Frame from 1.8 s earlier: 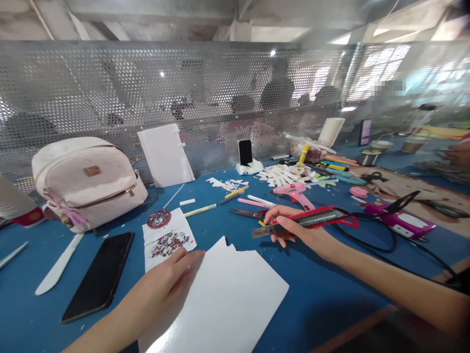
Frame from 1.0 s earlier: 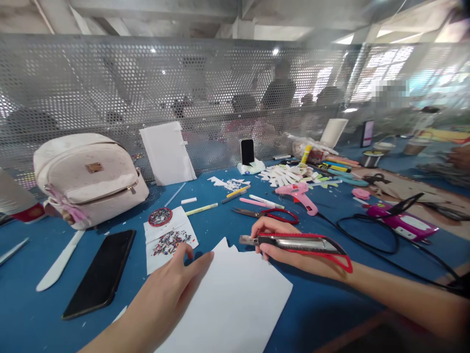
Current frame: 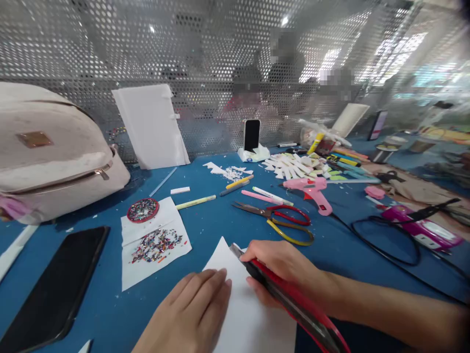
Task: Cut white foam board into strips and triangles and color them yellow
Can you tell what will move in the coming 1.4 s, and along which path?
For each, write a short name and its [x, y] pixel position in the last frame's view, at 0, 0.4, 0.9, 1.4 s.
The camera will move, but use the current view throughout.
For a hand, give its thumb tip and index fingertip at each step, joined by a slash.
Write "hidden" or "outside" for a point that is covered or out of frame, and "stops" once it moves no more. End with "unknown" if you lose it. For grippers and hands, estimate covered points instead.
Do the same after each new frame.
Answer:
red and black utility knife: [286, 297] [276, 295] [276, 302] [301, 282]
left hand: [217, 308]/[230, 284] [221, 319]/[233, 287] [220, 317]/[231, 286] [214, 309]/[232, 285]
right hand: [252, 278]/[246, 265] [250, 279]/[243, 272] [254, 283]/[245, 280] [260, 254]/[255, 246]

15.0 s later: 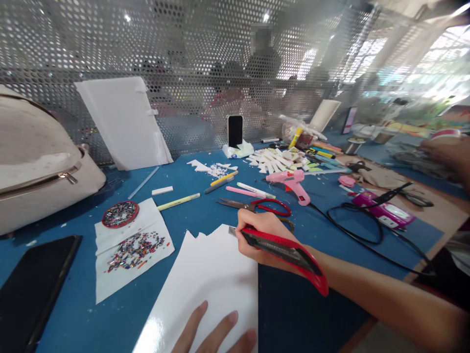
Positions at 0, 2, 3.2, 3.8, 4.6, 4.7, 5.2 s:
red and black utility knife: [281, 251] [272, 224] [266, 232] [259, 234] [270, 250] [273, 250] [287, 258]
white foam board with notched edge: hidden [214, 306] hidden [241, 308] stops
right hand: [243, 236]/[245, 235] [239, 217]/[238, 217] [226, 246]/[224, 239] [224, 252]/[217, 247] [234, 255]/[222, 255] [235, 257]/[224, 256] [238, 258]/[230, 260]

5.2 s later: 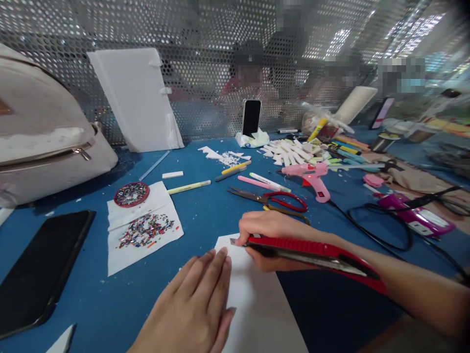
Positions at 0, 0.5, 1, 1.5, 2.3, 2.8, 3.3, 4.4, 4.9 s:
red and black utility knife: [308, 255] [300, 250] [278, 240] [285, 245] [300, 266] [304, 259] [312, 275] [282, 240] [284, 224]
right hand: [251, 249]/[243, 250] [243, 245]/[237, 235] [235, 247]/[230, 238] [238, 244]/[235, 242] [243, 252]/[252, 250] [247, 250]/[249, 249] [250, 259]/[256, 256] [239, 227]/[230, 220] [243, 214]/[237, 210]

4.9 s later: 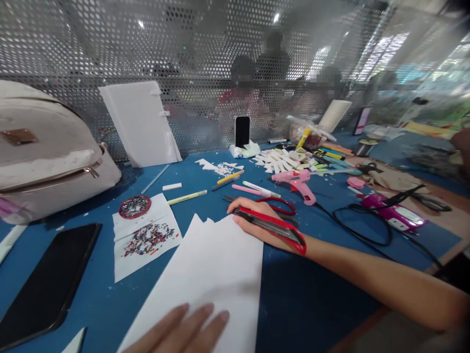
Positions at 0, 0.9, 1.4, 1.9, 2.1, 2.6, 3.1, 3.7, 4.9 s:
red and black utility knife: [270, 226] [283, 220] [281, 239] [281, 247] [281, 251] [288, 252] [295, 259] [303, 246] [272, 208]
white foam board with notched edge: hidden [205, 293] [204, 287] [202, 291] [201, 292] [202, 291] [202, 291] [203, 290] [238, 291]
right hand: [235, 218]/[230, 215] [237, 220]/[232, 223] [235, 238]/[227, 236] [232, 240]/[238, 239] [233, 241]/[239, 240] [238, 245]/[244, 245] [240, 252]/[246, 250] [246, 243]/[256, 242] [263, 240]/[269, 235]

